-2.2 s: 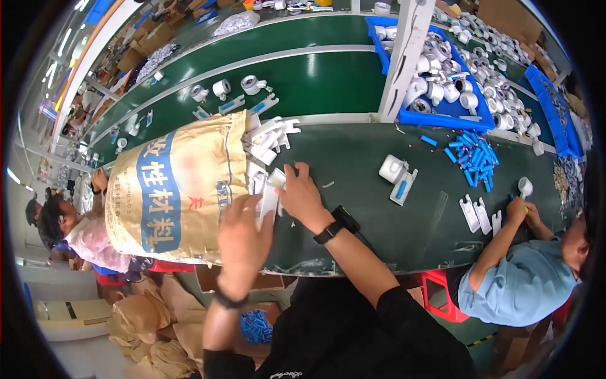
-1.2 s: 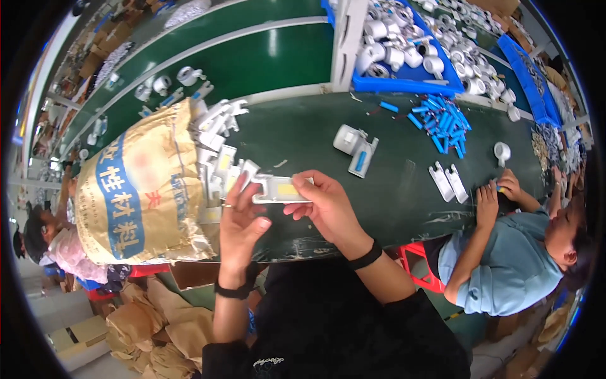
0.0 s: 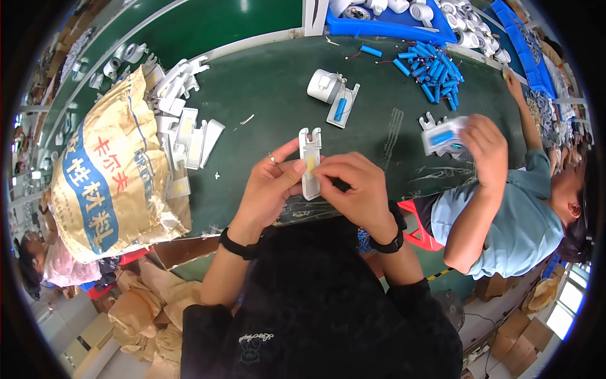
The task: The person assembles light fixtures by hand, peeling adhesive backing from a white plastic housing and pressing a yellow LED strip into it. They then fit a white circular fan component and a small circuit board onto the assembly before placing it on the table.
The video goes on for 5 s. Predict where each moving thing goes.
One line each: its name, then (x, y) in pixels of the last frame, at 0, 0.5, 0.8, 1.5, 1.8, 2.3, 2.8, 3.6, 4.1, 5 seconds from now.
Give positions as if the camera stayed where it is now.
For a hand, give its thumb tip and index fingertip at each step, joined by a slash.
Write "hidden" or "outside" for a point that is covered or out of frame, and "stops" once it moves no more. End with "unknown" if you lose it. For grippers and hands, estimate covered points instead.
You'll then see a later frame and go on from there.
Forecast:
white plastic housing: (310, 164) (370, 205) (414, 139) (435, 140) stops
white plastic housing: (196, 147) (196, 147) (196, 147) (196, 147) (207, 145) (241, 172) (242, 186) (267, 198) (417, 150) (425, 148)
yellow adhesive backing strip: (311, 163) (385, 230) (416, 243) (384, 226) hidden hidden hidden hidden hidden hidden
yellow adhesive backing strip: hidden hidden hidden hidden (205, 149) (223, 166) (250, 189) (274, 197) (422, 227) hidden
left hand: (301, 162)/(303, 139) (354, 200)/(357, 184) (411, 142)/(404, 127) (329, 153)/(332, 137) (206, 165)/(191, 149) (225, 192)/(224, 164) (236, 179)/(245, 154) (264, 186)/(276, 161) (413, 142)/(411, 128) (211, 136)/(192, 122)
right hand: (324, 177)/(322, 168) (391, 231)/(397, 226) (427, 239)/(433, 239) (392, 215)/(396, 212) (322, 202)/(323, 211) (238, 164)/(240, 174) (274, 202)/(269, 193) (291, 205)/(287, 201) (431, 228)/(433, 226) (311, 191)/(319, 214)

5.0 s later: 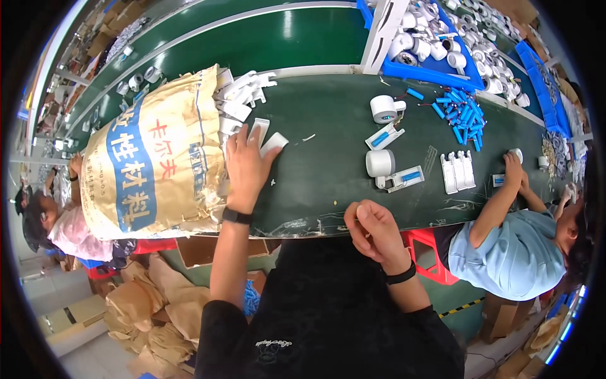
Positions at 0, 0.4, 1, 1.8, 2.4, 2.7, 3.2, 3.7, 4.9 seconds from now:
white plastic housing: (258, 134) (285, 138) (308, 181) (321, 192) (434, 173) (439, 167) (458, 172) stops
white plastic housing: (273, 145) (273, 145) (273, 145) (273, 145) (273, 145) (273, 145) (273, 145) (300, 155) (313, 187)
yellow adhesive backing strip: (273, 138) (283, 141) (309, 186) (321, 195) (460, 227) (458, 226) (436, 241) hidden hidden
left hand: (270, 145)/(255, 128) (281, 153)/(275, 111) (298, 185)/(299, 154) (313, 193)/(318, 167) (434, 183)/(424, 163) (437, 184)/(433, 160) (393, 180)/(397, 157) (291, 168)/(291, 160) (304, 184)/(315, 160)
right hand: (363, 204)/(366, 225) (345, 172)/(337, 164) (337, 201)/(337, 198) (332, 211)/(328, 206) (464, 231)/(465, 228) (463, 231)/(463, 228) (443, 226)/(437, 234) (340, 178)/(342, 166) (326, 214)/(318, 208)

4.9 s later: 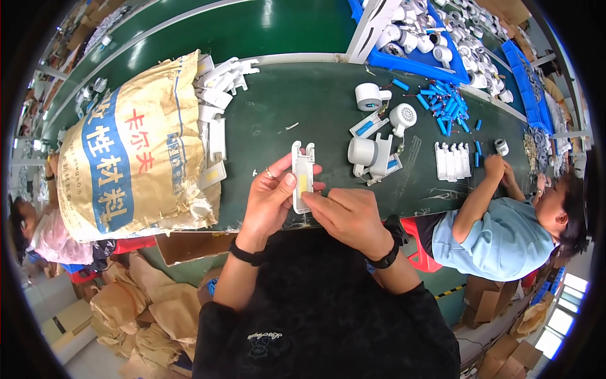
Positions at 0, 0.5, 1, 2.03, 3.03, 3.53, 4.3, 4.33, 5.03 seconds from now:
white plastic housing: (303, 177) (335, 189) (437, 157) stops
white plastic housing: hidden hidden hidden (224, 123) (289, 223) (317, 228) (425, 151) (424, 150) (429, 153)
yellow adhesive backing strip: (303, 184) (394, 162) (461, 212) hidden hidden hidden hidden hidden hidden
yellow adhesive backing strip: hidden hidden hidden hidden (290, 228) (317, 233) (439, 232) (438, 231) (351, 237)
left hand: (293, 175)/(303, 150) (338, 186)/(344, 168) (416, 173)/(405, 150) (219, 131)/(224, 113) (279, 214)/(293, 190) (312, 221)/(326, 201) (419, 160)/(421, 142) (422, 162)/(423, 144) (220, 128)/(222, 110)
right hand: (315, 205)/(308, 199) (391, 170)/(391, 163) (466, 221)/(465, 217) (338, 185)/(342, 203) (302, 244)/(295, 241) (331, 237)/(330, 234) (443, 238)/(444, 236) (443, 236)/(443, 235) (358, 205)/(352, 226)

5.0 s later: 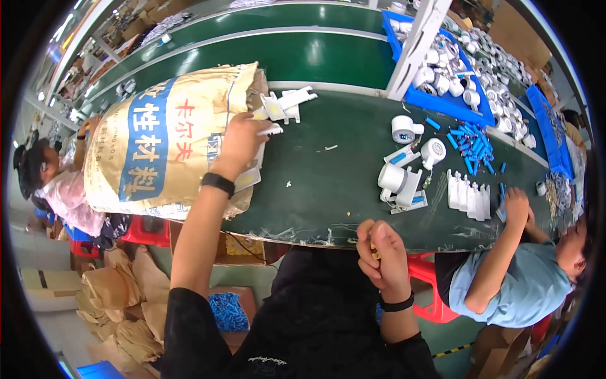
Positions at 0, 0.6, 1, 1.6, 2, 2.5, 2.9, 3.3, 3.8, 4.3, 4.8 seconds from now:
white plastic housing: (266, 130) (326, 199) (338, 208) (349, 211) (363, 223) (447, 222) (435, 172) (457, 198) (464, 198) stops
white plastic housing: (297, 97) (297, 97) (297, 97) (297, 97) (297, 97) (297, 97) (297, 97) (297, 97) (297, 97) (296, 119) (310, 157)
yellow adhesive backing strip: hidden (326, 207) (338, 214) (348, 218) (367, 222) (467, 261) (462, 263) (461, 271) (421, 262) hidden hidden
white fan assembly with blue battery: hidden hidden hidden (445, 166) (445, 166) (445, 166) (440, 150) stops
left hand: (262, 137)/(268, 121) (311, 184)/(328, 177) (333, 199)/(342, 185) (343, 201)/(352, 190) (359, 213)/(368, 201) (445, 211)/(445, 207) (439, 177)/(432, 165) (457, 201)/(454, 191) (353, 139)/(351, 124) (292, 131)/(297, 116) (301, 150)/(308, 131)
right hand: (386, 221)/(377, 243) (338, 225)/(334, 215) (345, 234)/(340, 226) (354, 238)/(354, 230) (377, 227)/(376, 221) (469, 268)/(470, 265) (463, 271)/(466, 268) (464, 278)/(465, 274) (430, 249)/(424, 260) (376, 227)/(371, 238) (342, 204)/(343, 189)

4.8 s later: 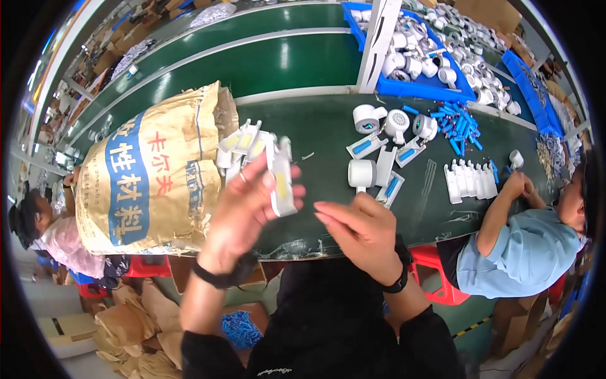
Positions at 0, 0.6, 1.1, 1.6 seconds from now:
white plastic housing: (280, 177) (302, 207) (320, 211) (325, 216)
left hand: (269, 172)/(276, 149) (292, 209)/(296, 182) (313, 212)/(316, 186) (319, 218)/(320, 189)
right hand: (322, 219)/(319, 205) (317, 233)/(306, 227) (335, 239)/(329, 232) (338, 245)/(333, 237)

